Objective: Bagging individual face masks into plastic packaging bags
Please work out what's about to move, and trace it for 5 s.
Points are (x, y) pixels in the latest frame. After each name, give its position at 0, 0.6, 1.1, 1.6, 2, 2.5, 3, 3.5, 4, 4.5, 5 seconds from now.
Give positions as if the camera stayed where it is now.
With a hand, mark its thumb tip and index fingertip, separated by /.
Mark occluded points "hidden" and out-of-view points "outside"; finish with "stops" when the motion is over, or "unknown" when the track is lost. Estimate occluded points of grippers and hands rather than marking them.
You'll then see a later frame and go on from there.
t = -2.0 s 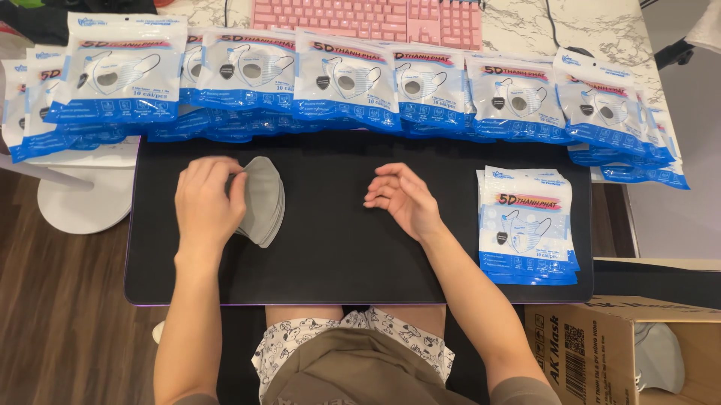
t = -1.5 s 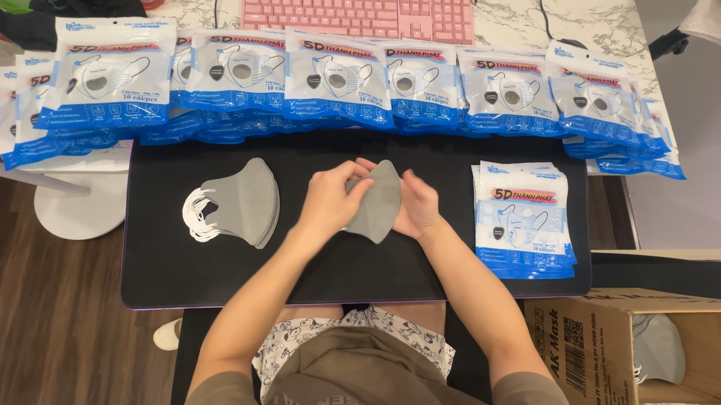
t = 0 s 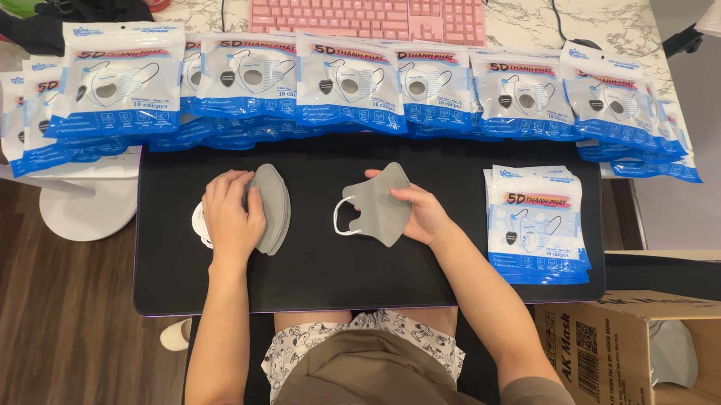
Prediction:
grey face mask: (268, 207) (268, 207) (268, 207) (268, 207) (267, 208) (358, 221) (393, 209) hidden hidden hidden hidden
left hand: (252, 188)/(254, 178) (254, 191)/(253, 177) (254, 191)/(253, 177) (254, 189)/(253, 177) (249, 186)/(250, 183) (344, 192)/(347, 182) (381, 183)/(378, 180) (292, 180)/(285, 169) (258, 191)/(253, 175) (249, 187)/(248, 175) (254, 186)/(248, 177)
right hand: (389, 191)/(365, 171) (389, 192)/(365, 173) (389, 191)/(365, 174) (388, 189)/(364, 174) (388, 189)/(364, 174) (408, 165)/(367, 170) (381, 200)/(370, 184) (381, 200)/(367, 179) stops

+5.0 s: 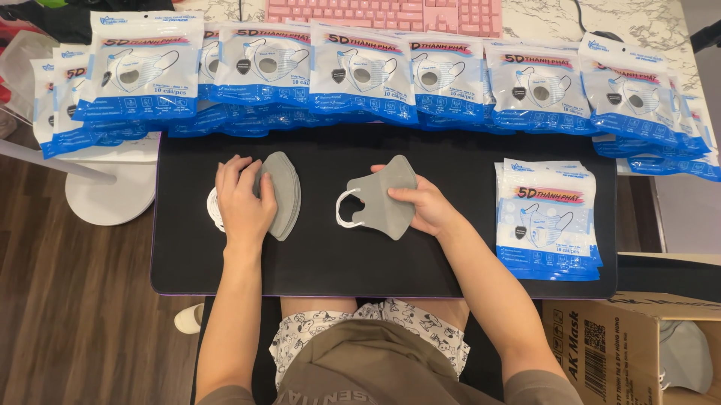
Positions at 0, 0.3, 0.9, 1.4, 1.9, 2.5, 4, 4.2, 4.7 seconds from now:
bunch of grey face masks: (383, 198) (384, 197) (398, 192) (391, 197) (389, 194) (389, 197) (383, 210) (380, 212) (397, 206)
grey face mask: (278, 195) (280, 197) (390, 201) (390, 196) (388, 193) hidden hidden hidden hidden
grey face mask: hidden hidden (269, 193) (269, 193) (269, 193) (269, 193) (263, 192) (304, 211) (391, 209)
left hand: (265, 173)/(260, 164) (260, 174)/(256, 176) (381, 178)/(385, 167) (384, 176)/(385, 167) (379, 172)/(377, 164) (265, 193)/(264, 186) (241, 174)/(240, 170) (284, 200)/(283, 195) (381, 191)/(381, 188)
right hand: (387, 191)/(373, 167) (388, 190)/(373, 166) (400, 182)/(386, 174) (391, 191)/(381, 177) (390, 187)/(382, 175) (397, 190)/(391, 174) (393, 201)/(383, 187) (392, 203)/(383, 189) (398, 191)/(383, 181)

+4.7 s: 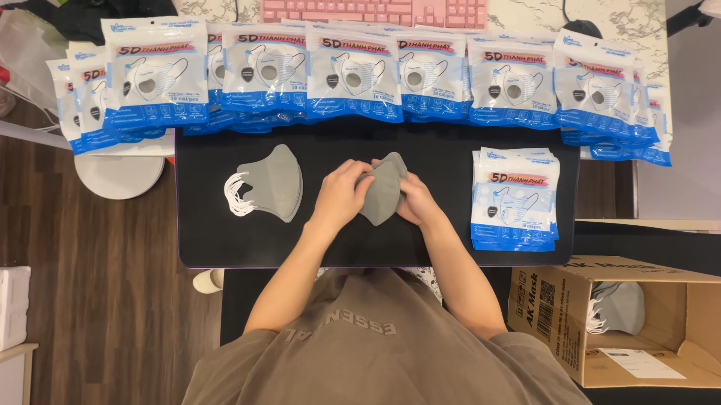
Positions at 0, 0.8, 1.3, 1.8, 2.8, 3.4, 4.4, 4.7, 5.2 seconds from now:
grey face mask: (273, 183) (273, 183) (273, 183) (273, 183) (273, 183) (269, 176) (391, 185) (391, 181) hidden
left hand: (372, 177)/(371, 173) (377, 168)/(371, 165) (316, 166)/(308, 163) (268, 168)/(256, 157) (267, 168)/(263, 156) (256, 164)/(254, 163) (379, 163)/(375, 162) (376, 165)/(373, 162) (270, 174)/(258, 165)

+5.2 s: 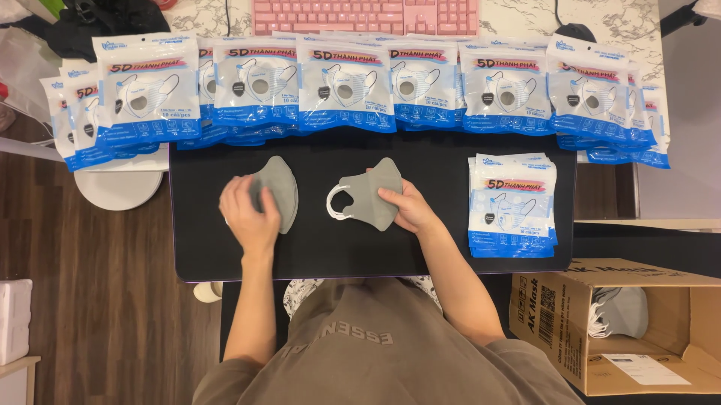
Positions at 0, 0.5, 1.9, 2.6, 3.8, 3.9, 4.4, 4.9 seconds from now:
grey face mask: (277, 195) (277, 195) (279, 196) (378, 196) hidden hidden hidden hidden
left hand: (264, 187)/(252, 178) (265, 186)/(250, 169) (261, 185)/(261, 176) (366, 177)/(365, 171) (262, 183)/(257, 175) (263, 182)/(257, 174) (267, 181)/(258, 173) (265, 180)/(260, 169)
right hand: (376, 187)/(370, 177) (381, 192)/(374, 176) (382, 192)/(375, 176) (399, 171)/(374, 169) (376, 191)/(371, 176) stops

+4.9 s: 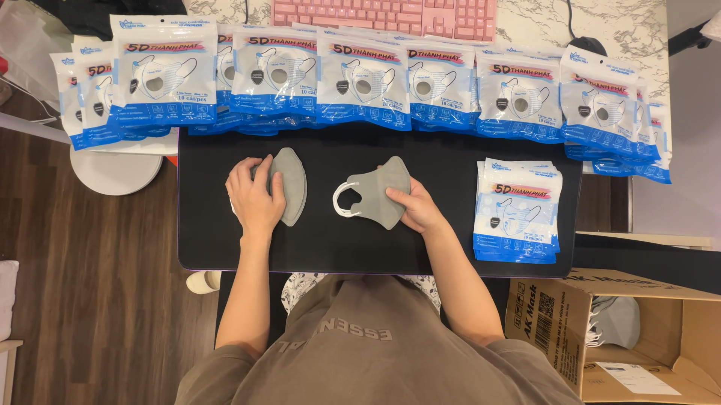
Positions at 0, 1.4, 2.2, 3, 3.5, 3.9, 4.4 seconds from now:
grey face mask: (286, 186) (343, 212) (391, 195) hidden hidden hidden hidden
left hand: (276, 171)/(271, 159) (334, 189)/(334, 179) (384, 171)/(382, 167) (278, 177)/(270, 165) (280, 176)/(269, 166) (279, 176)/(270, 158) (276, 174)/(271, 170)

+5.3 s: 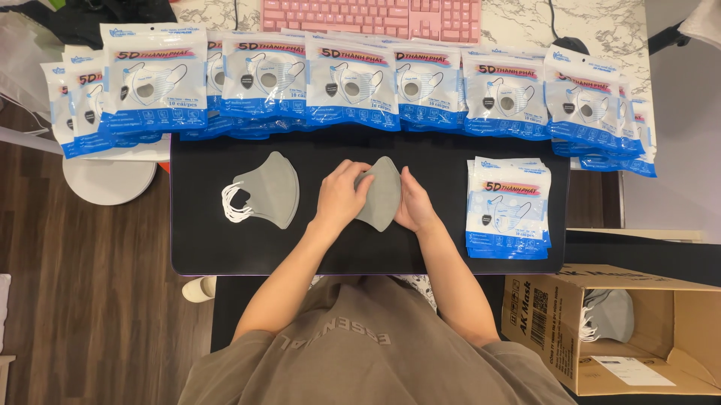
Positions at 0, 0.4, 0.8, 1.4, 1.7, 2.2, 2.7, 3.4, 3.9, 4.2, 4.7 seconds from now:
grey face mask: (270, 190) (270, 190) (270, 190) (270, 190) (270, 190) (270, 190) (270, 190) (270, 190) (280, 191) (274, 190) (379, 196)
left hand: (371, 175)/(369, 170) (373, 175)/(369, 170) (373, 175)/(369, 169) (318, 172)/(313, 164) (270, 174)/(260, 167) (277, 175)/(263, 163) (276, 175)/(262, 159) (275, 177)/(263, 162) (276, 178)/(261, 174) (257, 173)/(249, 174) (373, 179)/(372, 166)
right hand: (402, 167)/(374, 168) (382, 188)/(373, 173) (379, 192)/(374, 174) stops

